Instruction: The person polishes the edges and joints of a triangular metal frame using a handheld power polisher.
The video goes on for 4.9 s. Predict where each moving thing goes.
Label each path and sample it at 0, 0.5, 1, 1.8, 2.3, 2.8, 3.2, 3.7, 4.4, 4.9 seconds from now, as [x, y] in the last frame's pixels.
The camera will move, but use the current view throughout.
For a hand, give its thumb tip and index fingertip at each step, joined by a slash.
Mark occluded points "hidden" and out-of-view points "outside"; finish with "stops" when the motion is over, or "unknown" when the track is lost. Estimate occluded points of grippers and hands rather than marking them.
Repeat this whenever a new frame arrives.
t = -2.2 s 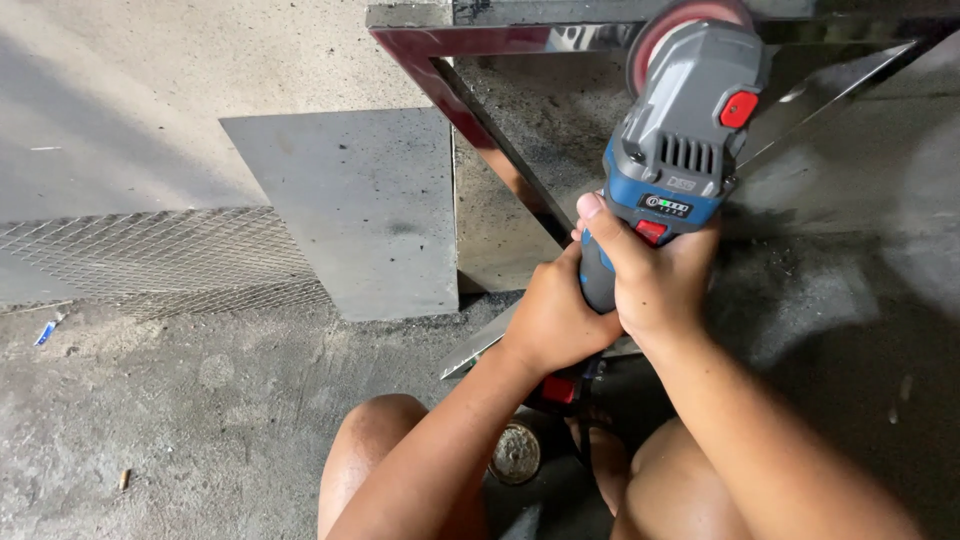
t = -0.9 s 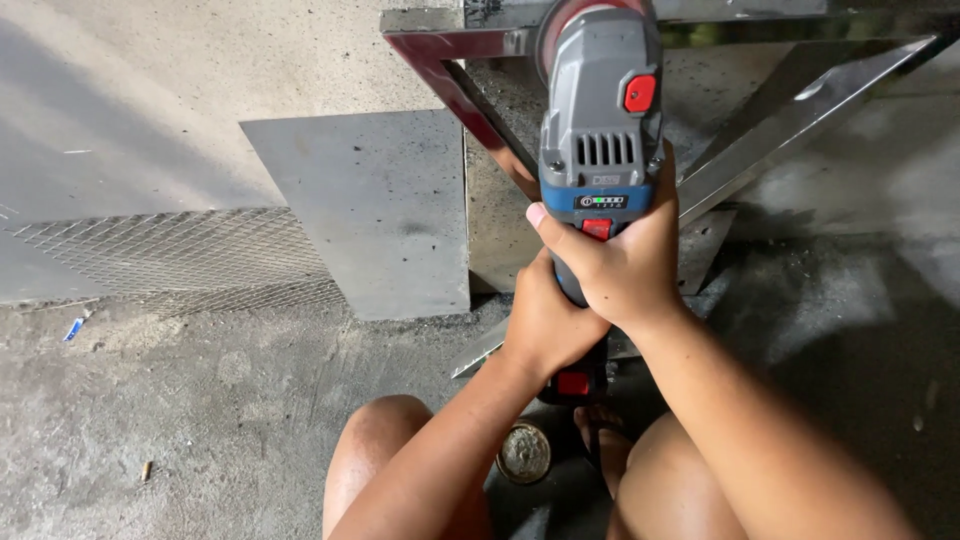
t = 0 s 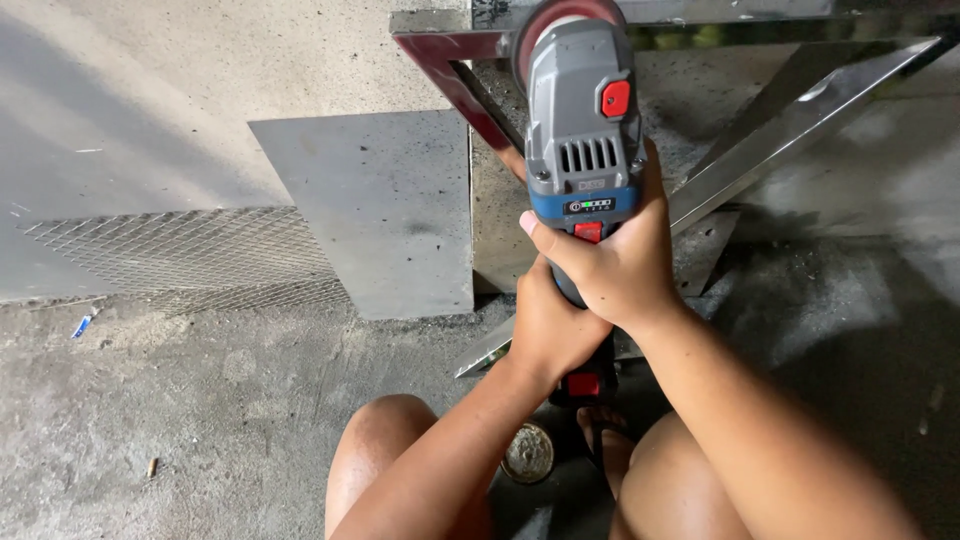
grey and blue cordless power polisher: [586, 206] [605, 209] [583, 213] [583, 216] [606, 219] [638, 218] [598, 217] [618, 221] [585, 218] [638, 203]
left hand: [615, 294]/[590, 261] [621, 305]/[597, 268] [613, 299]/[589, 268] [616, 302]/[591, 268] [620, 311]/[597, 278] [624, 319]/[599, 286] [622, 306]/[600, 275] [624, 317]/[601, 282] [616, 302]/[595, 267] [624, 309]/[599, 265]
right hand: [538, 224]/[585, 136] [550, 221]/[606, 148] [533, 229]/[583, 152] [533, 232]/[583, 151] [551, 228]/[604, 161] [580, 222]/[641, 166] [545, 226]/[602, 157] [562, 225]/[629, 150] [533, 228]/[585, 150] [577, 208]/[638, 145]

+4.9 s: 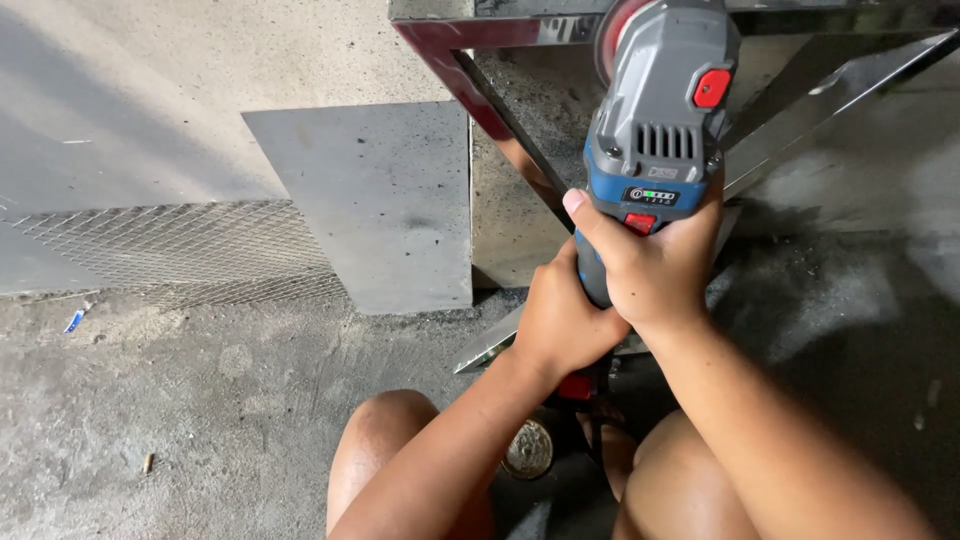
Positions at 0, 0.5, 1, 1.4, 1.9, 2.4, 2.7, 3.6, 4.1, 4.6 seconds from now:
grey and blue cordless power polisher: [648, 195] [613, 195] [637, 211] [638, 208] [606, 209] [659, 213] [690, 212] [696, 211] [678, 215] [677, 217]
left hand: [631, 303]/[606, 258] [627, 293]/[599, 255] [628, 311]/[606, 270] [629, 311]/[609, 269] [625, 301]/[600, 265] [632, 309]/[610, 265] [660, 307]/[619, 258] [669, 308]/[624, 254] [671, 306]/[627, 259] [673, 305]/[631, 260]
right hand: [586, 200]/[651, 134] [555, 203]/[613, 131] [580, 214]/[650, 146] [582, 213]/[650, 145] [551, 215]/[613, 141] [597, 212]/[661, 159] [616, 205]/[684, 162] [624, 210]/[695, 156] [614, 215]/[687, 155] [612, 220]/[701, 155]

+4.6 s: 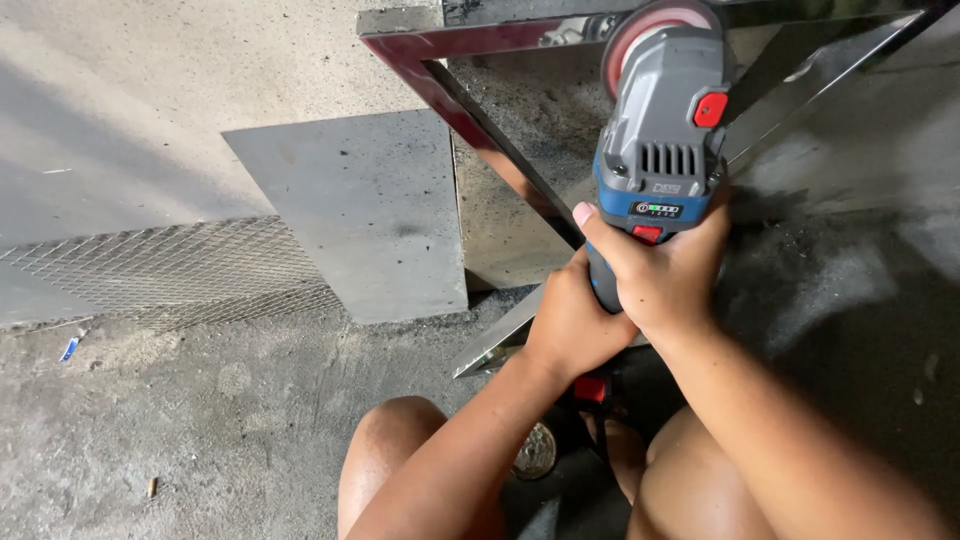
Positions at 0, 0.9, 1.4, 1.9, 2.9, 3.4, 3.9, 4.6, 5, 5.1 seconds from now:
grey and blue cordless power polisher: [653, 208] [647, 205] [649, 198] [592, 209] [588, 200] [596, 195] [629, 197] [662, 191] [703, 173] [698, 176]
left hand: [655, 295]/[614, 254] [645, 294]/[607, 253] [642, 292]/[602, 252] [618, 293]/[597, 260] [613, 285]/[585, 257] [613, 289]/[586, 257] [618, 300]/[593, 256] [651, 300]/[610, 248] [657, 290]/[621, 256] [658, 291]/[623, 258]
right hand: [589, 215]/[670, 147] [584, 206]/[657, 145] [574, 200]/[654, 142] [538, 219]/[596, 142] [534, 217]/[578, 134] [537, 209]/[590, 136] [567, 205]/[620, 143] [591, 198]/[649, 135] [631, 181]/[690, 125] [629, 183]/[691, 123]

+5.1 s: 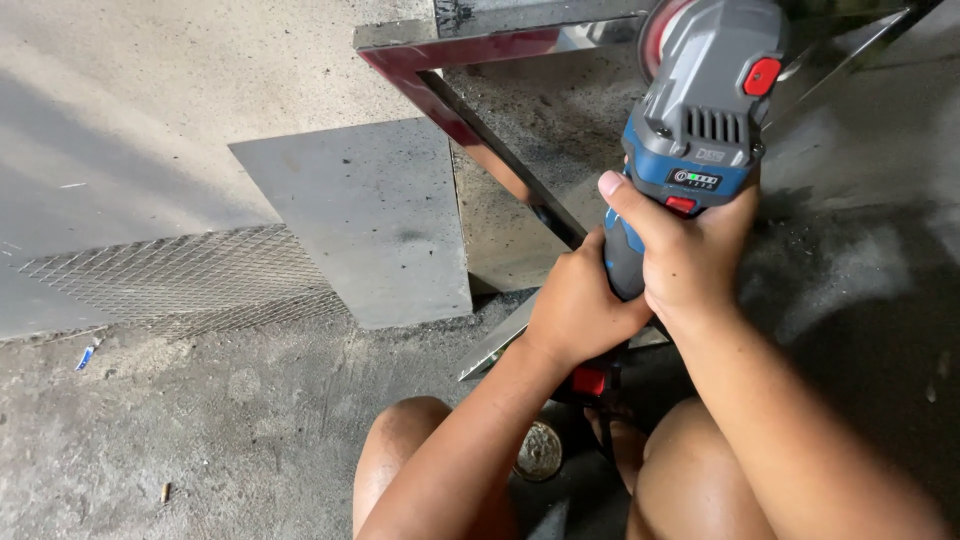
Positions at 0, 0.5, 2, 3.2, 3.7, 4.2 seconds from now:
grey and blue cordless power polisher: [689, 179] [692, 179] [660, 187] [600, 201] [626, 203] [578, 208]
left hand: [652, 294]/[617, 261] [656, 293]/[619, 257] [651, 294]/[618, 252] [630, 289]/[602, 252] [624, 300]/[600, 267] [616, 288]/[586, 255]
right hand: [619, 187]/[679, 126] [623, 188]/[675, 127] [598, 198]/[646, 133] [543, 216]/[594, 133] [564, 209]/[628, 142] [524, 226]/[571, 144]

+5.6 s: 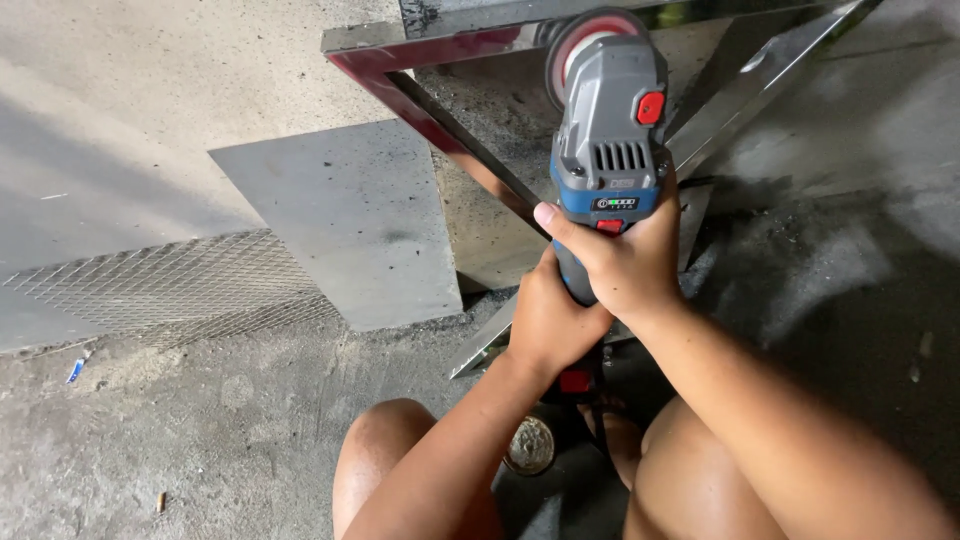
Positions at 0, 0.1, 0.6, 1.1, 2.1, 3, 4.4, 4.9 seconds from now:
grey and blue cordless power polisher: [612, 202] [618, 201] [627, 197] [630, 196] [642, 182] [553, 184] [538, 206] [530, 202]
left hand: [612, 295]/[584, 263] [613, 296]/[585, 258] [632, 287]/[587, 247] [637, 287]/[591, 248] [631, 283]/[597, 247] [581, 288]/[556, 255] [565, 298]/[545, 267] [565, 291]/[544, 261]
right hand: [552, 213]/[595, 147] [559, 210]/[602, 149] [553, 203]/[617, 145] [554, 200]/[613, 143] [567, 188]/[623, 136] [493, 204]/[544, 126] [477, 221]/[522, 148] [473, 221]/[514, 144]

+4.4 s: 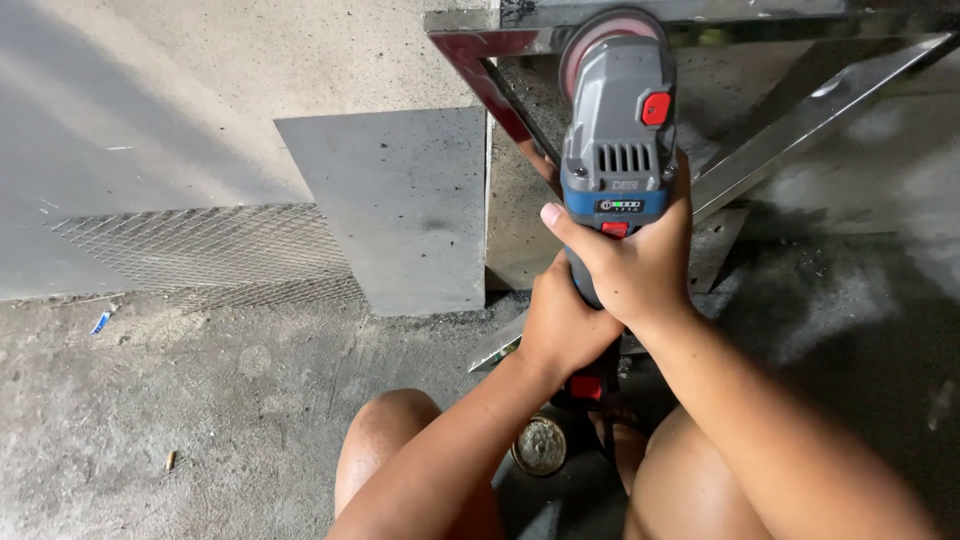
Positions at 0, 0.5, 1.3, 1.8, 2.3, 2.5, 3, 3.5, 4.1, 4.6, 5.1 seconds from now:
grey and blue cordless power polisher: [617, 206] [608, 201] [626, 209] [599, 209] [623, 214] [614, 212] [600, 216] [612, 218] [609, 215] [633, 214] [657, 214]
left hand: [627, 300]/[606, 268] [628, 293]/[606, 262] [633, 301]/[609, 272] [628, 294]/[604, 268] [637, 303]/[615, 273] [637, 299]/[613, 274] [632, 298]/[608, 269] [634, 301]/[610, 273] [634, 300]/[610, 271] [645, 304]/[622, 275] [650, 310]/[623, 276]
right hand: [559, 213]/[619, 145] [553, 213]/[609, 141] [569, 216]/[624, 152] [547, 224]/[599, 143] [569, 222]/[624, 159] [563, 223]/[614, 151] [550, 228]/[606, 152] [560, 226]/[621, 152] [557, 226]/[611, 154] [579, 223]/[635, 156] [600, 222]/[657, 161]

